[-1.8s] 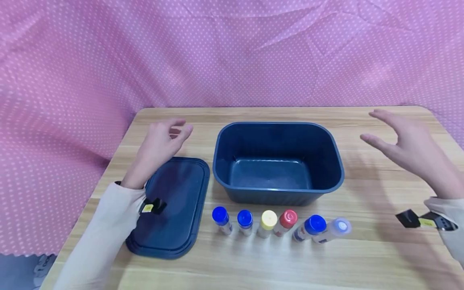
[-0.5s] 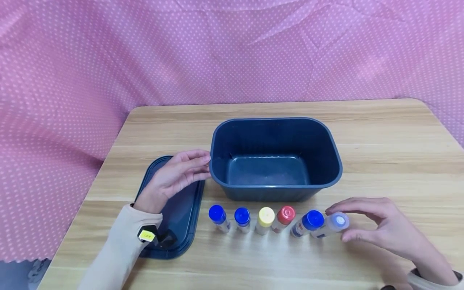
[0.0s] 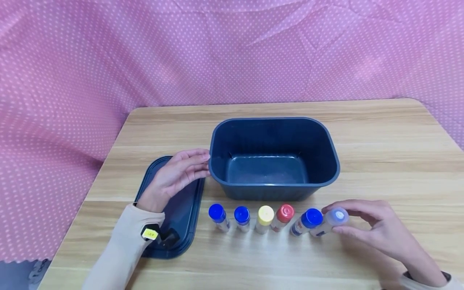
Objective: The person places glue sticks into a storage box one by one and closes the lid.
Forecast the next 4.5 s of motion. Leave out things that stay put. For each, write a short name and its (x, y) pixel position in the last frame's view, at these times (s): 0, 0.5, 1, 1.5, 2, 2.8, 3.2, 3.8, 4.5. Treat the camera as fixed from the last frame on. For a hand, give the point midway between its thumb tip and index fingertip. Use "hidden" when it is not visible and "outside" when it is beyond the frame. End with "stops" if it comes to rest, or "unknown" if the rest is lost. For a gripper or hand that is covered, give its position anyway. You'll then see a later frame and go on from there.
clear glue tube with translucent lavender cap: (329, 223) (339, 213) (348, 198) (357, 185) (352, 160) (319, 141) (311, 143) (297, 150) (296, 152)
right hand: (329, 219) (340, 208) (351, 193) (359, 175) (358, 146) (322, 131) (309, 135) (295, 142) (295, 141)

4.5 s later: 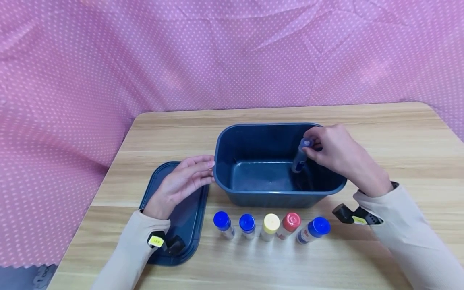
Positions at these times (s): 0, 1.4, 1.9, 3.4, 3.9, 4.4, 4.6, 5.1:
large white glue stick with blue cap: (312, 230) (312, 230) (312, 230) (338, 211) (336, 194) (338, 186) (339, 185) (344, 178)
right hand: (300, 145) (327, 209) (313, 226) (345, 201) (345, 182) (350, 173) (351, 171) (357, 160)

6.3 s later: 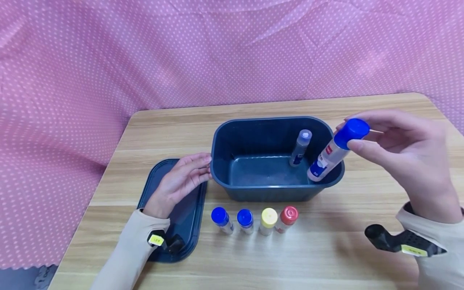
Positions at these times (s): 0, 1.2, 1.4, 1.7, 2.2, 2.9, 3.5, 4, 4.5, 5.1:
large white glue stick with blue cap: (336, 151) (319, 165) (318, 167) (313, 169) (308, 173) stops
right hand: (350, 132) (321, 155) (319, 158) (312, 162) (305, 167) (302, 167) (311, 171) (306, 200) (286, 215) (280, 219)

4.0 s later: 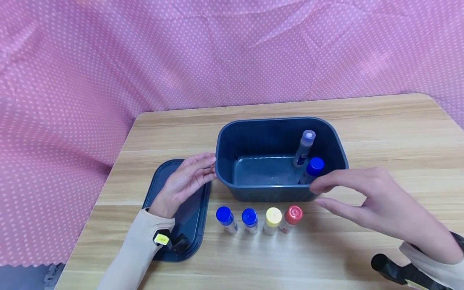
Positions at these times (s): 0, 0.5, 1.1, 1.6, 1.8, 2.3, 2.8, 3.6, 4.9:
glue stick with red cap: (291, 219) (291, 219) (290, 218) (290, 218) (291, 215) (307, 202) (315, 181) (302, 150) (284, 164)
right hand: (310, 199) (290, 214) (284, 218) (283, 218) (288, 212) (305, 195) (323, 167) (306, 141) (281, 156)

